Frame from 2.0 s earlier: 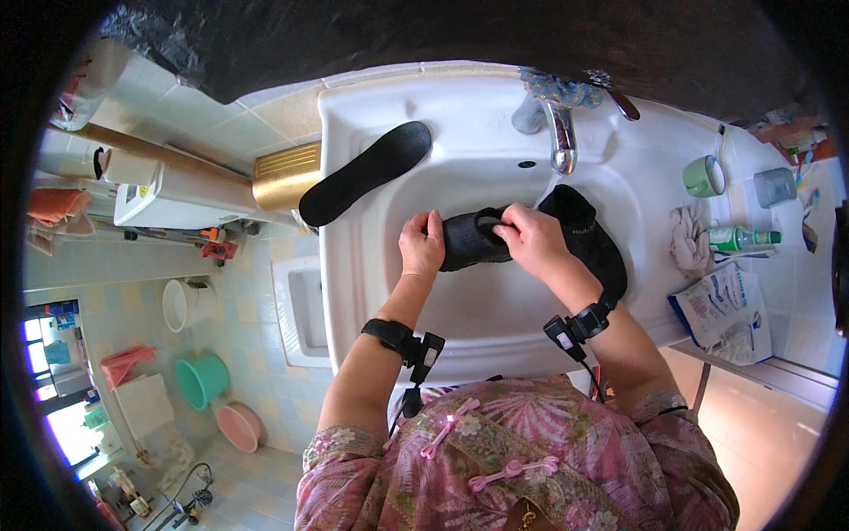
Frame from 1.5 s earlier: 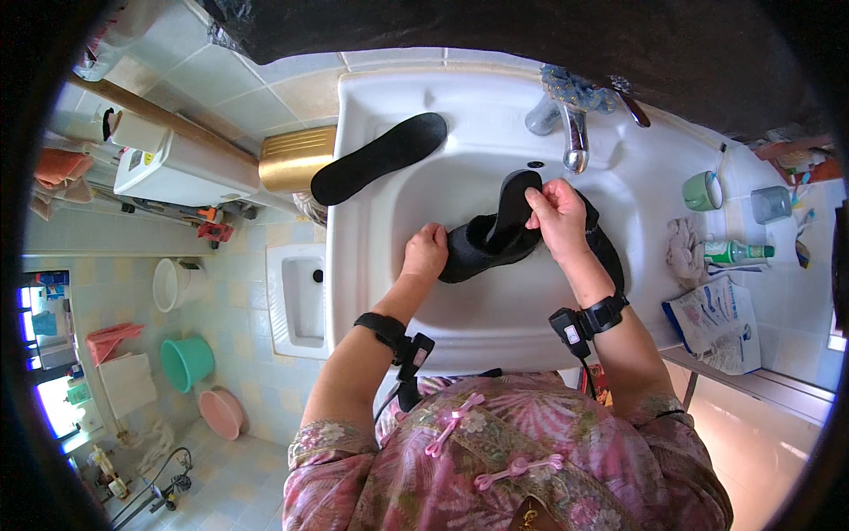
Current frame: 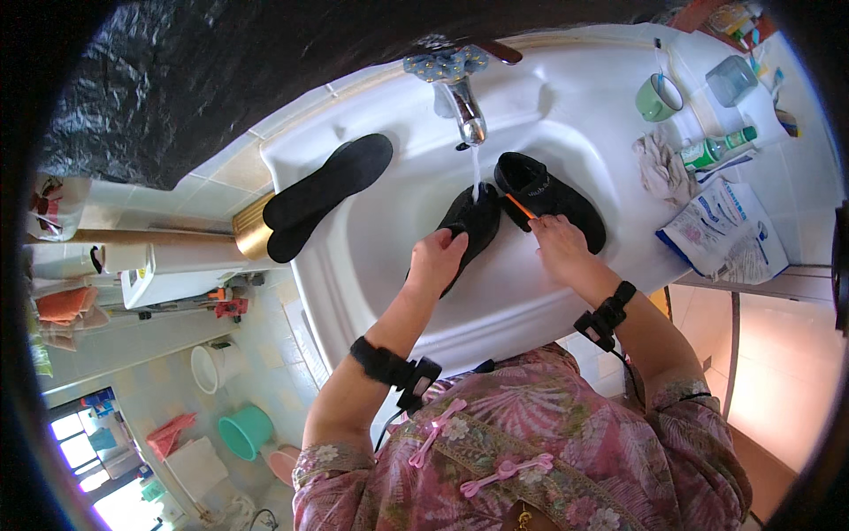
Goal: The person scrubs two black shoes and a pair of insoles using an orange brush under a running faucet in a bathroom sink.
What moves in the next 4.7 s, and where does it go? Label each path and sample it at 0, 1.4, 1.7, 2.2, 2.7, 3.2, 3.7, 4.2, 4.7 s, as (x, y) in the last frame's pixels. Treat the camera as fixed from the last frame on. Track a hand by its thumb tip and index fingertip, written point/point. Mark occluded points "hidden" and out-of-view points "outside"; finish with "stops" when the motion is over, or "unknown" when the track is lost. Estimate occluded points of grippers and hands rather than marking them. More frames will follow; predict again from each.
black lace-up shoe: (467, 228) (459, 228) (465, 207) (438, 223) (428, 237) (429, 235) (435, 218) (450, 219) (460, 242)
orange scrub brush: (525, 212) (468, 200) (453, 232) (502, 181) (466, 220) (474, 217) (466, 240) (465, 249) (473, 223)
left hand: (464, 241)/(453, 244) (393, 209)/(456, 200) (386, 210)/(449, 204) (469, 244)/(462, 225) (478, 279)/(452, 254) (472, 270)/(451, 243) (396, 234)/(417, 221) (403, 229)/(433, 220) (412, 224)/(446, 220)
right hand: (540, 248)/(531, 226) (479, 222)/(470, 200) (471, 245)/(461, 222) (502, 205)/(495, 186) (482, 230)/(476, 211) (485, 227)/(480, 206) (483, 258)/(470, 229) (488, 261)/(470, 235) (495, 239)/(479, 212)

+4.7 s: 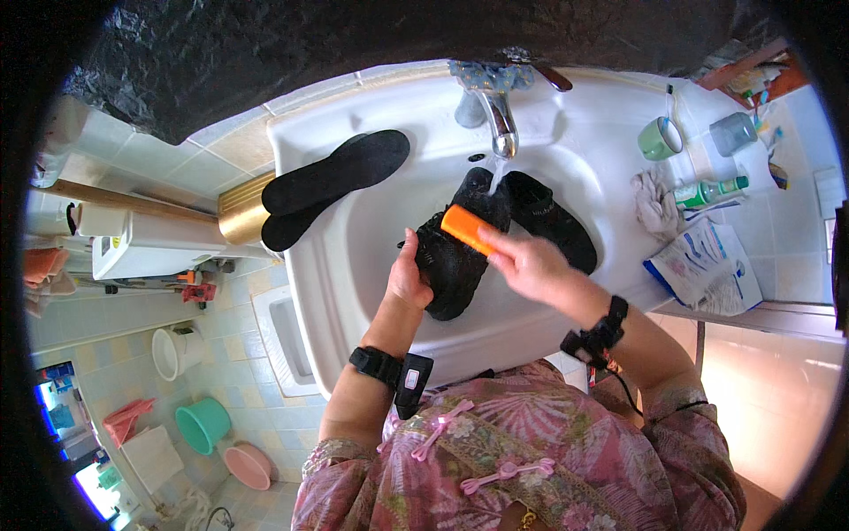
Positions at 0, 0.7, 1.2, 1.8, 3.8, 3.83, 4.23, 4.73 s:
black lace-up shoe: (459, 252) (491, 227) (529, 253) (539, 236) stops
orange scrub brush: (478, 235) (562, 201) (565, 320) (552, 312) (554, 328) (556, 329) (581, 214) (586, 214)
left hand: (413, 228)/(447, 229) (443, 212)/(466, 213) (520, 207)/(514, 214) (539, 202)/(515, 212) (578, 261)/(536, 234) (576, 257)/(531, 230) (563, 231)/(519, 215) (563, 231)/(521, 219)
right hand: (497, 253)/(485, 225) (539, 171)/(551, 194) (580, 220)/(543, 225) (593, 220)/(554, 205) (584, 228)/(544, 205) (589, 228)/(543, 208) (590, 229)/(540, 221) (584, 228)/(545, 222)

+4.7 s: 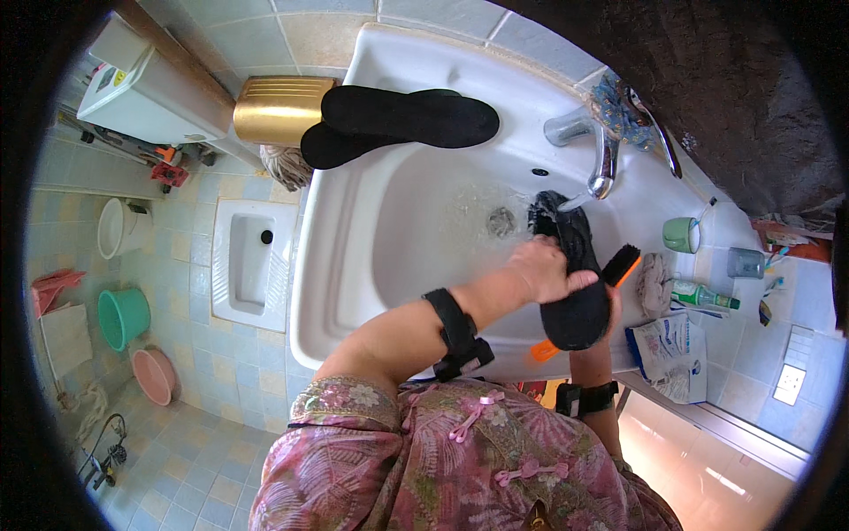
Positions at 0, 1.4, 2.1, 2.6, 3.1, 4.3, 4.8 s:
orange scrub brush: (618, 272) (620, 273) (630, 273) (628, 270) (628, 265) (638, 286) (636, 290)
left hand: (596, 279)/(553, 246) (551, 197)/(532, 206) (557, 212)/(546, 209) (539, 209)/(529, 216) (562, 226)/(559, 215) (557, 235)/(555, 200) (557, 234)/(557, 216)
right hand: (610, 283)/(579, 262) (594, 297)/(586, 260) (607, 296)/(589, 264) (602, 299)/(597, 256) (602, 285)/(600, 251) (614, 315)/(606, 272) (606, 321)/(611, 275)

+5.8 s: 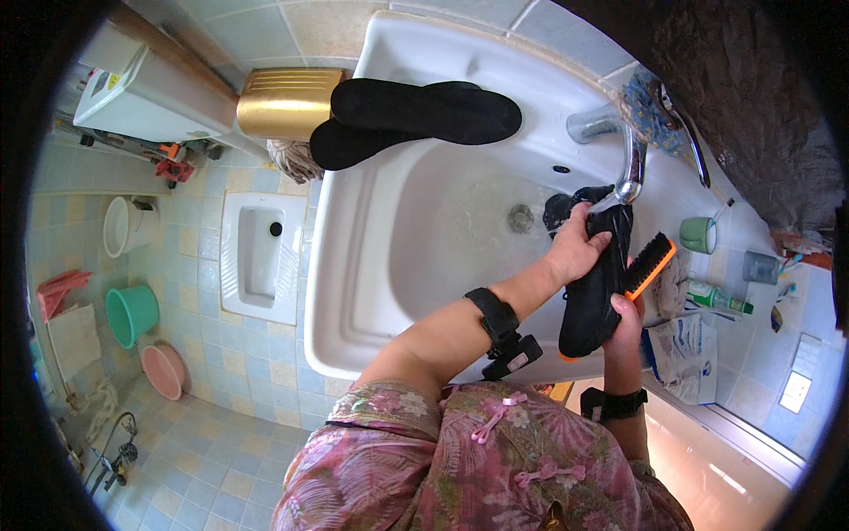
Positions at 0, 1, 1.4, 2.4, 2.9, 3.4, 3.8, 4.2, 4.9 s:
black lace-up shoe: (594, 279) (593, 273) (597, 282) (585, 279) (602, 272) (532, 252) (500, 242) (507, 227) (507, 227)
black lace-up shoe: hidden (554, 213) (554, 213) (554, 213) (554, 213) (554, 213) (554, 213) (586, 269) (609, 281)
orange scrub brush: (646, 272) (649, 268) (652, 270) (640, 269) (644, 266) (611, 288) (617, 269) (598, 263) (618, 271)
left hand: (608, 235)/(593, 208) (610, 210)/(610, 210) (623, 236)/(608, 228) (600, 198)/(597, 214) (618, 286)/(593, 257) (557, 245)/(557, 239) (519, 238)/(518, 225) (577, 263)/(585, 230) (597, 241)/(585, 226)
right hand: (619, 297)/(622, 260) (621, 295)/(621, 256) (626, 297)/(621, 260) (617, 292)/(609, 256) (641, 283)/(614, 267) (609, 271)/(604, 265) (603, 259)/(610, 263) (581, 271)/(591, 265) (620, 286)/(590, 266)

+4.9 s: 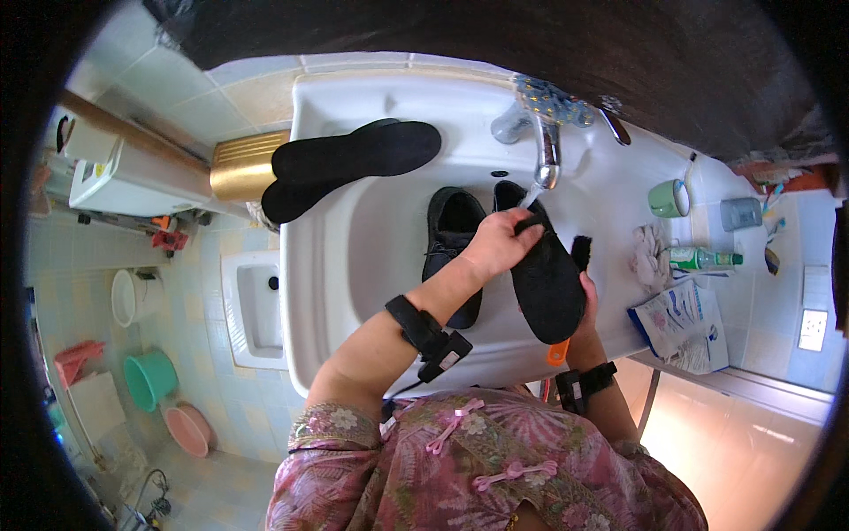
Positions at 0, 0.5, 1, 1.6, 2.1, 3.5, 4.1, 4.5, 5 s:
black lace-up shoe: (544, 269) (541, 261) (523, 259) (524, 257) (518, 262) (537, 256) (535, 260) (526, 247) (530, 249)
orange scrub brush: (581, 258) (612, 249) (592, 256) (593, 248) (597, 253) (622, 247) (624, 252) (616, 248) (612, 256)
left hand: (543, 233)/(531, 223) (552, 250)/(528, 242) (532, 221)/(535, 216) (547, 216)/(533, 211) (543, 209)/(517, 207) (585, 260)/(551, 243) (574, 262)/(550, 239) (524, 203)/(531, 199) (517, 193)/(522, 200)
right hand: (586, 272)/(552, 260) (588, 270)/(568, 256) (560, 275)/(555, 251) (559, 268)/(559, 243) (569, 277)/(553, 258) (611, 268)/(572, 253) (604, 269)/(574, 257) (580, 276)/(580, 243) (577, 285)/(582, 250)

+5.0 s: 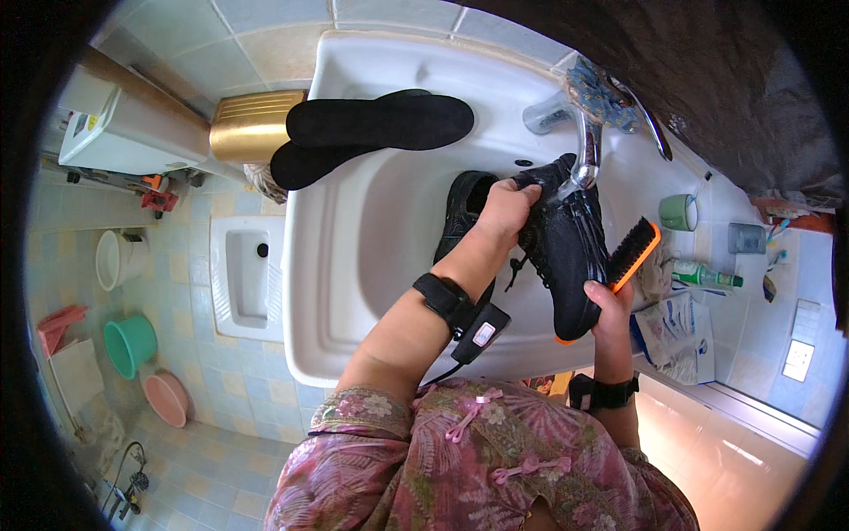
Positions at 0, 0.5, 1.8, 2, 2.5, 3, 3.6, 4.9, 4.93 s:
black lace-up shoe: (568, 248) (570, 248) (548, 247) (551, 249) (531, 234) (530, 231) (521, 233) (528, 230) (533, 228)
orange scrub brush: (629, 262) (637, 256) (605, 265) (603, 262) (580, 239) (556, 206) (539, 177) (556, 207) (562, 206)
left hand: (542, 185)/(544, 193) (554, 185)/(529, 185) (517, 180)/(510, 194) (515, 175)/(521, 196) (476, 165)/(529, 190) (468, 161)/(525, 188) (467, 160)/(514, 191) (482, 164)/(519, 193) (487, 165)/(525, 192)
right hand: (593, 286)/(599, 251) (603, 277)/(600, 247) (574, 282)/(572, 257) (575, 281)/(568, 254) (571, 252)/(589, 235) (538, 217)/(549, 191) (537, 201)/(535, 190) (551, 230)/(563, 210) (557, 230)/(569, 210)

